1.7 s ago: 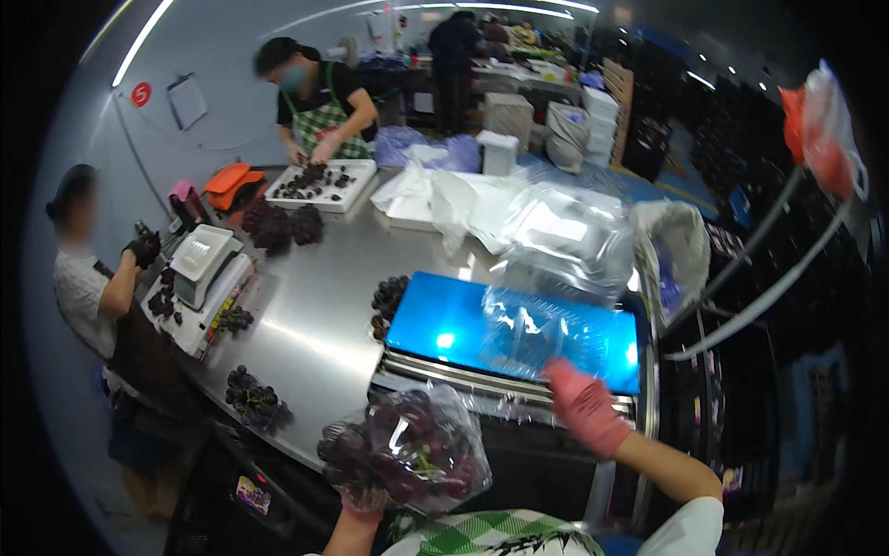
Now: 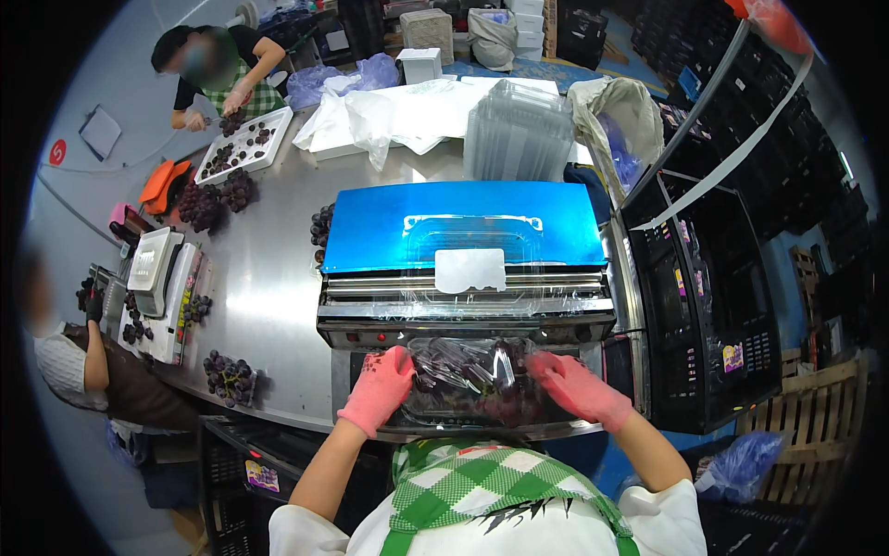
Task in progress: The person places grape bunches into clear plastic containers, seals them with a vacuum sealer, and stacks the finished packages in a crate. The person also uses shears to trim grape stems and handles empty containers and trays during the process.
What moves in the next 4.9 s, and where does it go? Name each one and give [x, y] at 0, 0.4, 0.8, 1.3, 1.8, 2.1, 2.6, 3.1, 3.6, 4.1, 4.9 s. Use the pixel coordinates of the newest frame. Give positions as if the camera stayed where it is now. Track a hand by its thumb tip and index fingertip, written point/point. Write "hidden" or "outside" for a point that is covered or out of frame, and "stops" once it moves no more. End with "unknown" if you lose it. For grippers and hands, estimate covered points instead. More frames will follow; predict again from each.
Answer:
film-wrapped tray of dark grapes: [465, 379] [470, 378] [472, 381] [467, 392] [476, 382] [476, 377] [275, 447] [280, 536] [295, 509] [267, 511] hidden
clear clamshell container with purple label: [467, 354] [470, 352] [469, 354] [466, 381] [477, 375] [480, 368] [281, 433] [281, 535] [296, 508] [271, 510] [257, 508]
bunch of dark grapes with green stem in a clear tray: [229, 377] [229, 377] [229, 377] [229, 377] [229, 377] [229, 377] [229, 377] [229, 377] [229, 377] [236, 377] [287, 355]
left hand: [407, 368]/[404, 358] [413, 353]/[406, 354] [407, 390]/[396, 379] [384, 401]/[404, 421] [412, 421]/[418, 426] [417, 427]/[420, 429] [285, 492]/[285, 461] [272, 555]/[270, 537] [279, 525]/[286, 515] [258, 519]/[240, 523] [265, 371]/[263, 364]
right hand: [531, 371]/[527, 368] [506, 351]/[535, 363] [521, 311]/[538, 307] [538, 367]/[544, 332] [542, 419]/[540, 422] [546, 416]/[548, 416] [372, 461]/[367, 456] [334, 433]/[331, 430] [316, 424]/[318, 423] [263, 394]/[269, 397] [306, 320]/[311, 326]

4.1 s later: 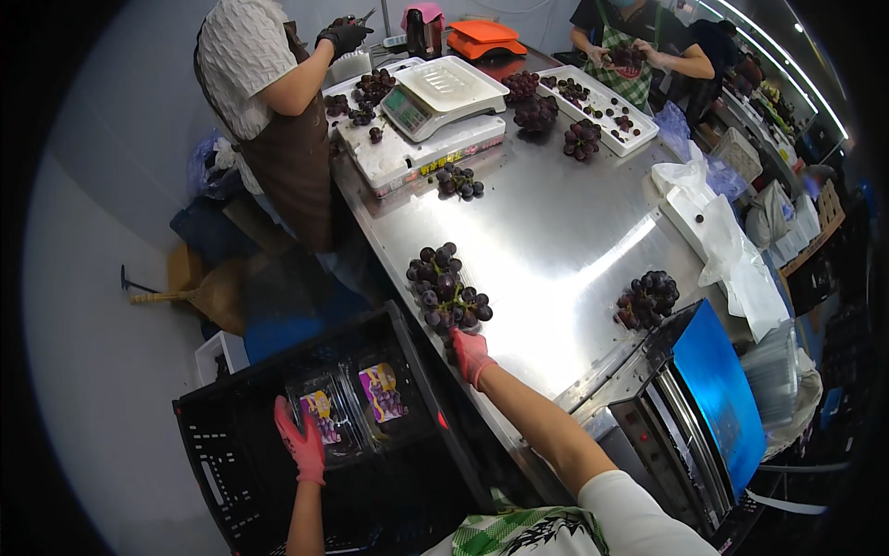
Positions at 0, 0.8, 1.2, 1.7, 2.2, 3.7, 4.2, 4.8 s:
bunch of dark grapes with green stem in a clear tray: [447, 289] [522, 334] [528, 332] [704, 376] [741, 432] stops
left hand: [307, 414]/[281, 396] [492, 325]/[479, 305] [498, 323]/[488, 302] [687, 357]/[668, 321] [740, 403]/[732, 385] [666, 413]/[660, 385] [700, 452]/[741, 415] [675, 487]/[711, 454]
right hand: [449, 327]/[450, 334] [559, 323]/[550, 326] [554, 321]/[558, 328] [731, 386]/[724, 381] [757, 441]/[746, 438] [709, 510]/[717, 509] outside outside/[687, 555]

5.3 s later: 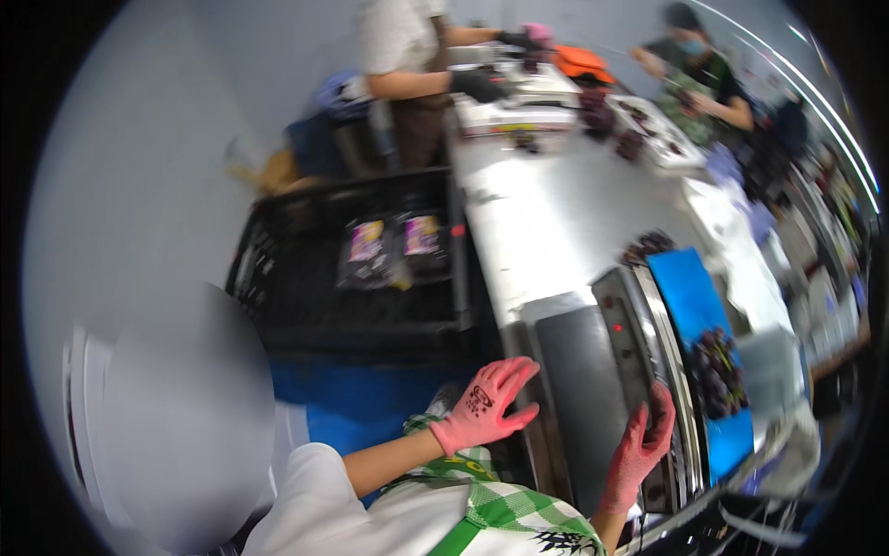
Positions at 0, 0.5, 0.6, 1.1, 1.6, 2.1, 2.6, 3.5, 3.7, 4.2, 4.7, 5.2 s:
bunch of dark grapes with green stem in a clear tray: [717, 373] [717, 373] [717, 373] [717, 373] [717, 373] [717, 373] [726, 390] [715, 384] [718, 384] [717, 383] [722, 386] [726, 383]
red-handled shears: hidden [66, 427] [66, 427] [79, 428] [252, 370] [651, 479] [658, 465] [692, 422] [696, 422] [697, 435] [698, 446] [741, 413]
left hand: [532, 408]/[536, 366] [180, 421]/[160, 413] [113, 416]/[94, 411] [81, 458]/[82, 461] [222, 384]/[223, 370] [593, 493]/[600, 477] [713, 382]/[740, 370] [717, 373]/[727, 371] stops
right hand: [644, 408]/[658, 386] [455, 416]/[463, 396] [430, 423]/[439, 405] [310, 445]/[310, 425] [353, 434]/[344, 411] [627, 504]/[632, 462] [637, 464]/[636, 455] [681, 421]/[667, 414] [685, 424]/[672, 414] [680, 434]/[669, 439] [684, 459]/[674, 474] [741, 427]/[739, 452]

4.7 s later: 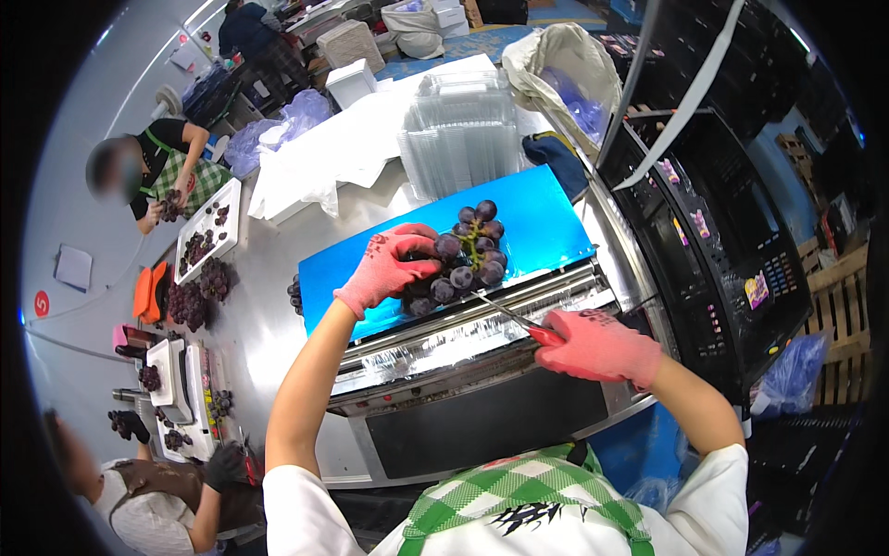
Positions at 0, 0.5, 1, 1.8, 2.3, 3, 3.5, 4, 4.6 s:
red-handled shears: [529, 325] [493, 259] [475, 249] [495, 249] [577, 379] [596, 421] [596, 423] [588, 421] [568, 426]
single dark grape: hidden hidden hidden hidden hidden hidden hidden [468, 347] [329, 402]
left hand: [437, 271]/[439, 257] [437, 272]/[438, 257] [437, 272]/[439, 256] [439, 275]/[440, 254] [465, 314]/[455, 293] [458, 286]/[460, 257] [465, 279]/[468, 249] [467, 359]/[461, 336] [325, 418]/[316, 382]
right hand: [543, 354]/[562, 345] [511, 273]/[551, 253] [494, 255]/[537, 234] [519, 258]/[547, 234] [593, 408]/[586, 382] [609, 451]/[594, 425] [609, 451]/[591, 425] [606, 454]/[590, 426] [588, 460]/[575, 435]

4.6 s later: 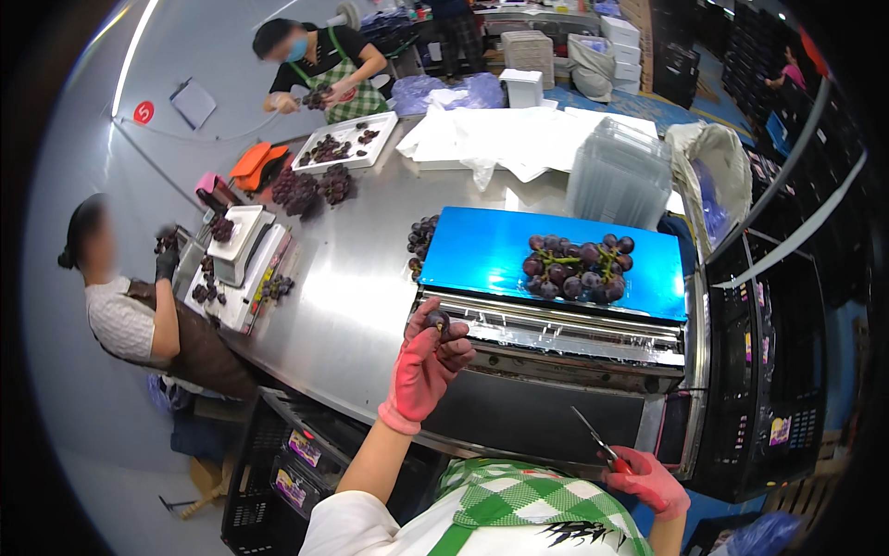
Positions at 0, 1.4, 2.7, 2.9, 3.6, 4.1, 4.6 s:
red-handled shears: [606, 448] [689, 349] hidden hidden hidden hidden hidden
single dark grape: [436, 321] [383, 389] stops
sheet of clear cling film: hidden hidden [563, 342] [562, 339] [572, 344] [590, 213] [574, 274]
left hand: [426, 331]/[433, 300] [374, 384]/[358, 362] [501, 273]/[479, 258] [479, 312]/[449, 305] [438, 309]/[443, 323] [484, 170]/[490, 136] [512, 262]/[516, 249]
right hand: [610, 482]/[603, 460] [686, 337]/[688, 343] [643, 308]/[655, 299] [649, 343]/[668, 342] [703, 373]/[691, 375] [697, 219]/[715, 178] [639, 282]/[633, 270]

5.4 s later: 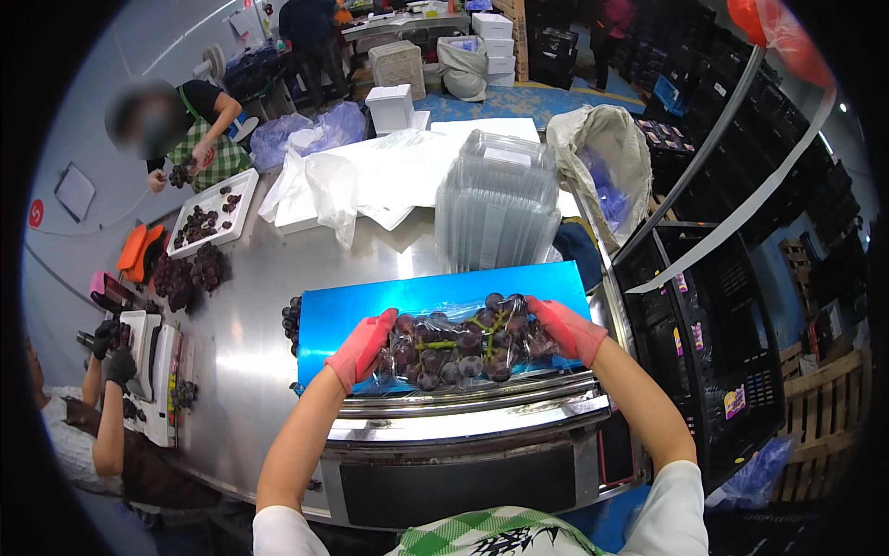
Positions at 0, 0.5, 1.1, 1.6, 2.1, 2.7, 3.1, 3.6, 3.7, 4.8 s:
bunch of dark grapes with green stem in a clear tray: [460, 343] [461, 419] [467, 487] [466, 484] [462, 494] [460, 514] [411, 481] hidden hidden hidden
sheet of clear cling film: [460, 338] [461, 415] [467, 483] [466, 481] [463, 490] [460, 510] [412, 476] hidden hidden hidden
clear clamshell container with label: hidden hidden hidden hidden [502, 204] [502, 204] [502, 204] [515, 183] [513, 180] [526, 175]
left hand: [395, 310]/[411, 329] [385, 381]/[392, 409] [399, 476]/[403, 467] [383, 487]/[384, 471] [383, 488]/[398, 475] [386, 480]/[423, 458] [376, 460]/[392, 437] [339, 398]/[344, 380] [338, 399]/[342, 381] [357, 414]/[361, 405]
right hand: [525, 293]/[511, 314] [535, 372]/[522, 373] [529, 457]/[521, 450] [546, 469]/[543, 452] [541, 460]/[516, 444] [552, 496]/[515, 471] [465, 427]/[423, 439] [461, 204]/[465, 206] [460, 206]/[465, 208] [461, 223]/[472, 205]

